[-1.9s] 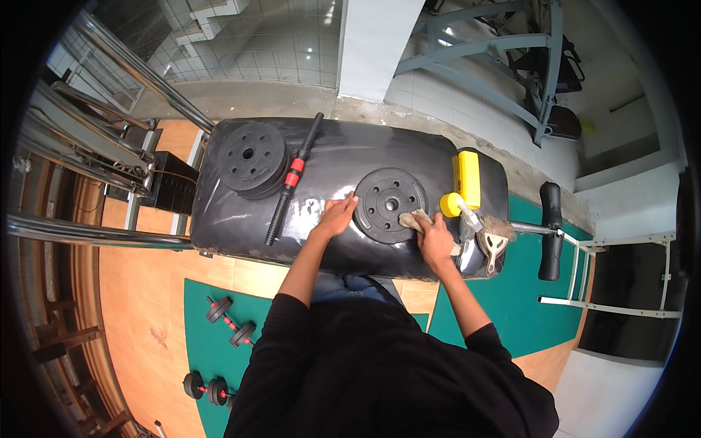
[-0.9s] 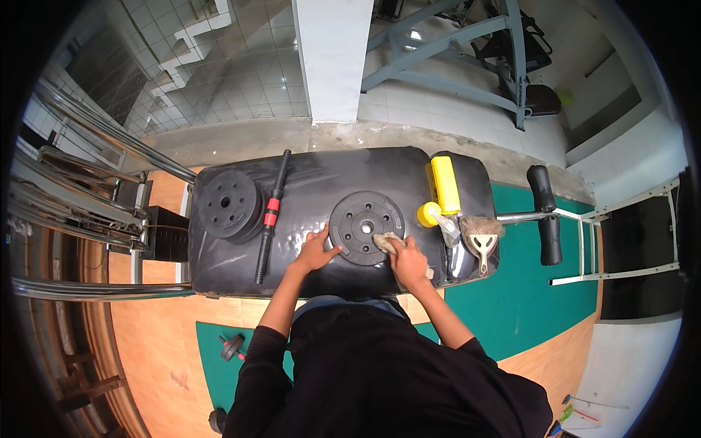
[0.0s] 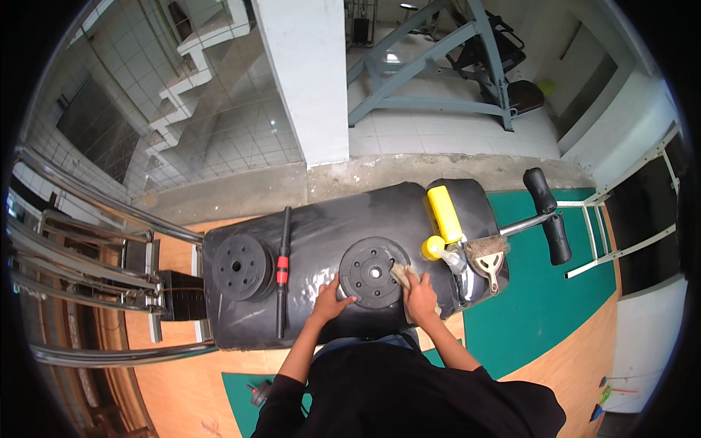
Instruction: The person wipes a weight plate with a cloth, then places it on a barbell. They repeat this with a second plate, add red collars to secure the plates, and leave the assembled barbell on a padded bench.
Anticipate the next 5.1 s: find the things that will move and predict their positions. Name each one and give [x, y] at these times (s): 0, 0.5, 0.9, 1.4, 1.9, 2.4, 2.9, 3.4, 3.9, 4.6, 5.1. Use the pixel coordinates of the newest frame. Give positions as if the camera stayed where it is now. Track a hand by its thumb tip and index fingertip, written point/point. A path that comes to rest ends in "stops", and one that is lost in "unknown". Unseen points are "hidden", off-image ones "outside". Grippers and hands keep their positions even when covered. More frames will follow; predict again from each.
black weight plate: [375, 273] [370, 276] [374, 273] [375, 272] [369, 278] [367, 258] [357, 239] [364, 242] [357, 266] [353, 259] [349, 256]
beige cloth: [402, 277] [374, 250] [389, 296] [410, 320] [404, 310] [397, 291] [365, 252] [389, 251] [382, 267] [371, 252] [385, 258]
left hand: [355, 299]/[336, 274] [350, 261]/[340, 257] [349, 262]/[340, 260] [373, 257]/[351, 244] [367, 275]/[347, 264] [355, 274]/[350, 255] [354, 252]/[345, 232] [360, 256]/[351, 237] [365, 275]/[363, 250] [350, 275]/[340, 254] [338, 280]/[327, 260]
right hand: [404, 289]/[406, 270] [367, 261]/[368, 243] [390, 310]/[381, 296] [401, 297]/[407, 295] [396, 288]/[394, 285] [392, 274]/[389, 268] [369, 267]/[364, 246] [387, 229]/[389, 220] [371, 263]/[378, 247] [367, 254]/[370, 241] [383, 238]/[386, 230]

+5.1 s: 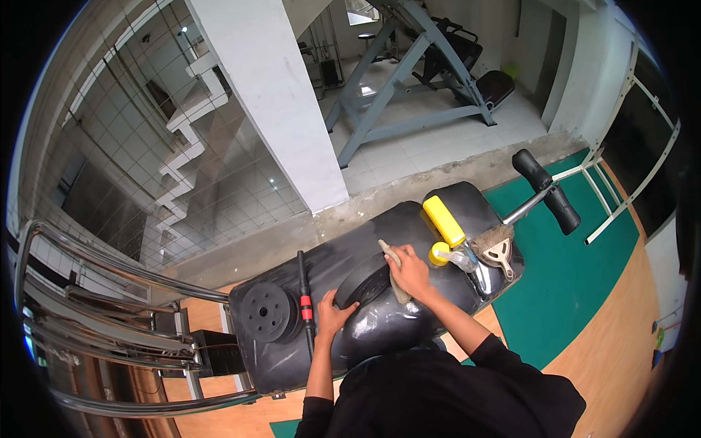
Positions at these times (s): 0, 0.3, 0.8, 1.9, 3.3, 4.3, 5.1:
black weight plate: [364, 281] [372, 280] [370, 279] [380, 289] [372, 284] stops
beige cloth: [395, 274] [386, 265] [402, 275] [400, 277] [417, 277] [416, 286] [416, 286]
clear spray bottle: [466, 264] [466, 264] [466, 264] [466, 264] [466, 264] [467, 285] [441, 318]
left hand: [358, 305]/[345, 289] [372, 295]/[361, 276] [362, 301]/[348, 288] [367, 307]/[364, 287] [371, 314]/[349, 295] [375, 312]/[340, 290] [366, 333]/[335, 302]
right hand: [389, 257]/[391, 249] [385, 265]/[386, 255] [394, 256]/[397, 249] [398, 280]/[398, 265] [422, 303]/[430, 281] [456, 269]/[456, 260] [406, 305]/[412, 308]

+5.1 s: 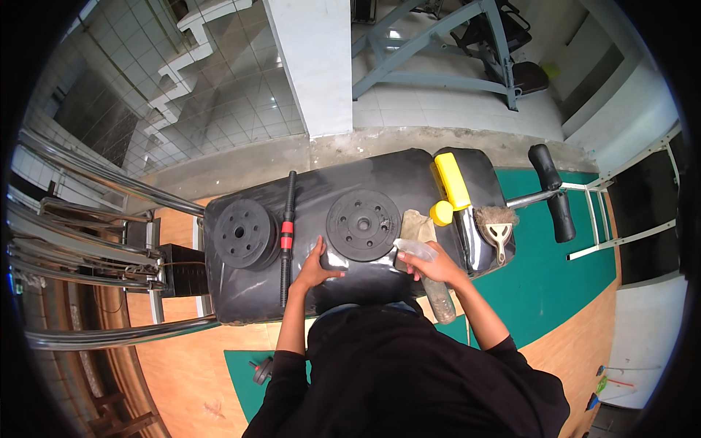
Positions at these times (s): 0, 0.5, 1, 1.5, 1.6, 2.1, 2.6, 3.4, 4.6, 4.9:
beige cloth: [417, 230] [417, 230] [417, 230] [417, 230] [417, 230] [403, 230] [352, 199] [333, 185] [308, 190] [308, 185]
clear spray bottle: [432, 283] [475, 245] [470, 244] [464, 236] stops
left hand: [343, 276]/[317, 235] [342, 275]/[319, 237] [344, 270]/[321, 238] [345, 259]/[317, 235] [346, 258]/[315, 233] [359, 263]/[325, 226] [362, 269]/[328, 228] stops
right hand: [399, 258]/[402, 262] [459, 250]/[462, 227] [455, 248]/[455, 219] [449, 268]/[462, 264] [429, 275]/[438, 267] [408, 245]/[423, 232] [406, 225]/[401, 203] [383, 205]/[369, 193] [356, 217]/[346, 213] [356, 212]/[342, 202]

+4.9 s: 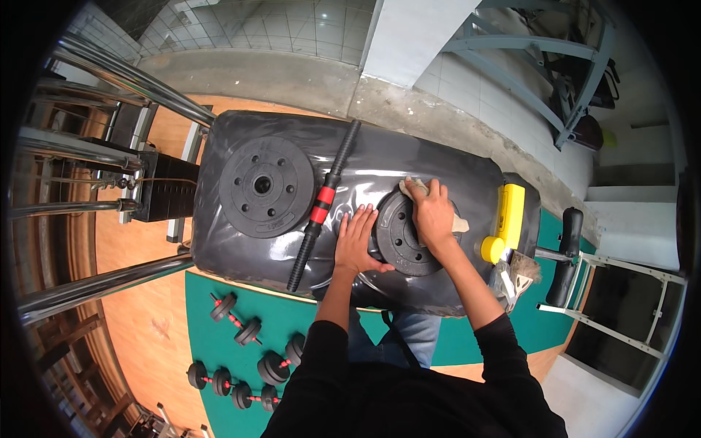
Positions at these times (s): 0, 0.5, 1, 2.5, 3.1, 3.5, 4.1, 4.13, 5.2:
beige cloth: [419, 193] [422, 242] [422, 256] [434, 250] [436, 252] [426, 261] [422, 261] [420, 260] [456, 253]
left hand: [392, 271]/[373, 209] [389, 271]/[371, 209] [386, 272]/[365, 210] [378, 258]/[358, 198] [382, 252]/[374, 187] [367, 235]/[378, 187] [375, 213]/[379, 187] [376, 211]/[380, 188] [382, 205]/[378, 190]
right hand: [413, 207]/[403, 188] [399, 230]/[384, 214] [406, 246]/[392, 227] [438, 261]/[435, 241] [438, 264]/[435, 244] [426, 274]/[420, 256] [422, 277]/[409, 262] [422, 276]/[408, 262] [425, 240]/[420, 231]

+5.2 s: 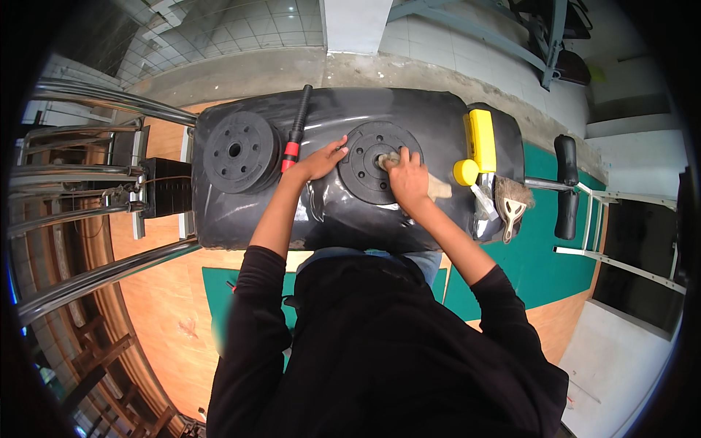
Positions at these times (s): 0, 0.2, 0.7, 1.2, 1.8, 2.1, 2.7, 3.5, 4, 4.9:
black weight plate: [380, 162] [380, 162] [380, 162] [382, 161] [379, 163] [379, 163] [379, 161] [376, 161] [373, 163] [357, 200]
beige cloth: [434, 185] [427, 171] [387, 191] [407, 133] [403, 136] [413, 182] [404, 227] [418, 201] stops
right hand: [394, 174]/[389, 167] [385, 166]/[387, 164] [379, 165]/[388, 151] [398, 131]/[400, 119] [401, 148]/[393, 130] [416, 181]/[418, 157] [406, 202]/[410, 186] [411, 198]/[427, 182] [388, 146]/[406, 124] [362, 182]/[381, 173]

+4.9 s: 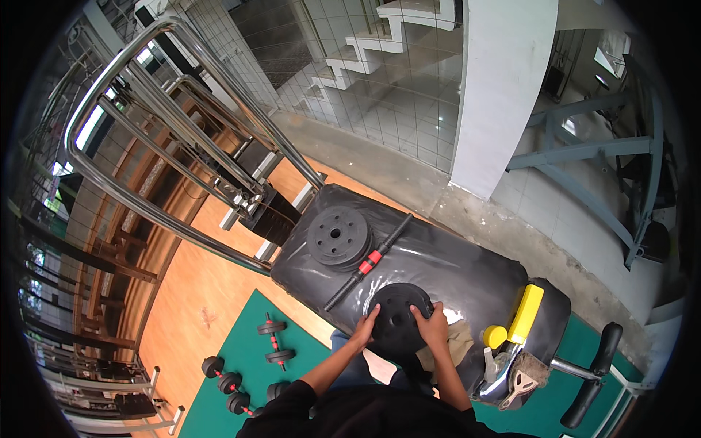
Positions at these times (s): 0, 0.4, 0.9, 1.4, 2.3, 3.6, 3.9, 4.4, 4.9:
black weight plate: [400, 318] [333, 287] [338, 236] [339, 234] [334, 228] stops
beige cloth: [451, 345] [451, 345] [451, 345] [451, 345] [451, 345] [499, 337] [569, 329] [549, 321] [543, 335]
black and red dumbbell bar: [370, 263] [370, 263] [370, 263] [370, 263] [370, 263] [383, 289] [399, 289] [400, 288] [402, 325]
left hand: [378, 306]/[374, 315] [323, 281]/[322, 282] [334, 236]/[323, 229] [333, 240]/[324, 225] [309, 293]/[307, 279] [374, 307]/[366, 306] [387, 308]/[378, 308] [389, 307]/[380, 316] [375, 345]/[368, 341]
right hand: [412, 308]/[430, 307] [357, 280]/[380, 281] [366, 229]/[390, 241] [367, 235]/[388, 252] [375, 327]/[381, 337] [501, 355]/[519, 338] [568, 327]/[580, 325] [542, 323]/[555, 321] [410, 311]/[418, 293]

